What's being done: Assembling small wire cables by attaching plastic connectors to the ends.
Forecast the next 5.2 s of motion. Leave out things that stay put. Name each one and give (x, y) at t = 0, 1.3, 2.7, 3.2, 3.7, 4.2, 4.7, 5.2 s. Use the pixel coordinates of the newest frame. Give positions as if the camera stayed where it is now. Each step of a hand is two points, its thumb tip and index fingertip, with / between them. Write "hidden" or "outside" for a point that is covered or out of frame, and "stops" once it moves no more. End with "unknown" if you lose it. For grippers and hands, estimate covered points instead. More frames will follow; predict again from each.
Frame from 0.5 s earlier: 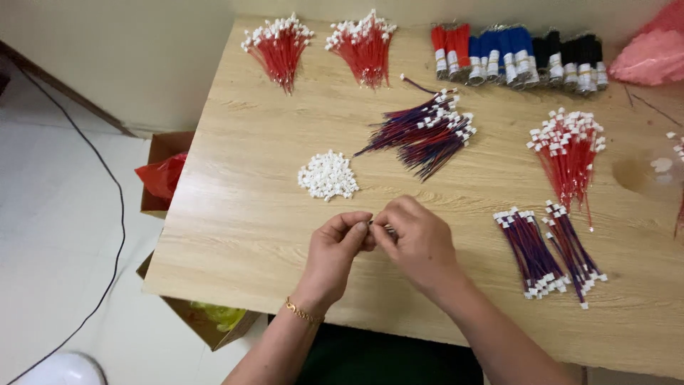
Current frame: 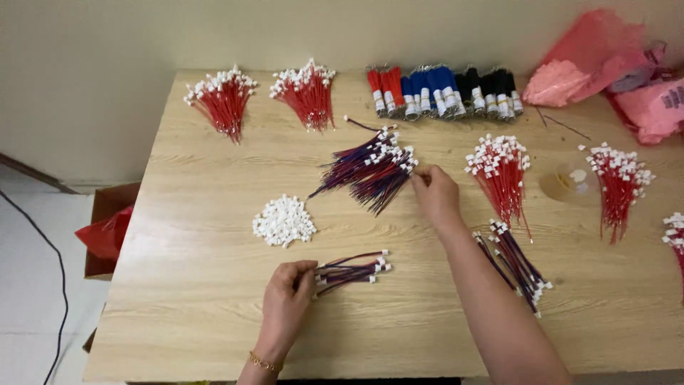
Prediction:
red and blue wire cable with white connectors: (351, 258) (353, 273) hidden hidden hidden hidden hidden hidden
red and blue wire cable with white connectors: hidden (347, 241) (331, 268) (331, 270) (345, 266) (354, 253) (355, 250) (339, 271)
small white plastic connector: hidden hidden hidden hidden hidden hidden (297, 235) (324, 266)
left hand: (310, 273)/(316, 264) (341, 246)/(350, 236) (319, 272)/(322, 267) (321, 271)/(323, 270) (313, 287)/(314, 289) (315, 235)/(314, 226) (311, 232)/(310, 230) (313, 260)/(323, 254)
right hand: (414, 176)/(414, 174) (350, 238)/(357, 226) (340, 275)/(343, 275) (338, 274)/(338, 278) (326, 286)/(325, 286) (346, 258)/(346, 259) (345, 258)/(345, 258) (331, 276)/(335, 278)

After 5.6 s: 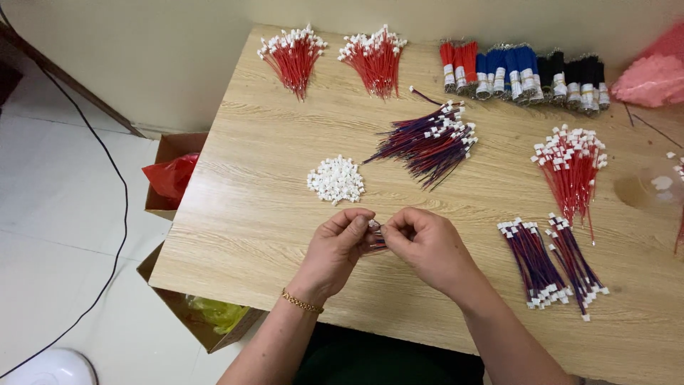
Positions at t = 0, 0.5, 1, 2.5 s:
left hand: (365, 217)/(373, 214) (368, 222)/(375, 218) (377, 224)/(382, 225) (368, 216)/(374, 214)
right hand: (385, 235)/(388, 238) (384, 236)/(390, 240) (384, 229)/(386, 233) (387, 220)/(392, 227)

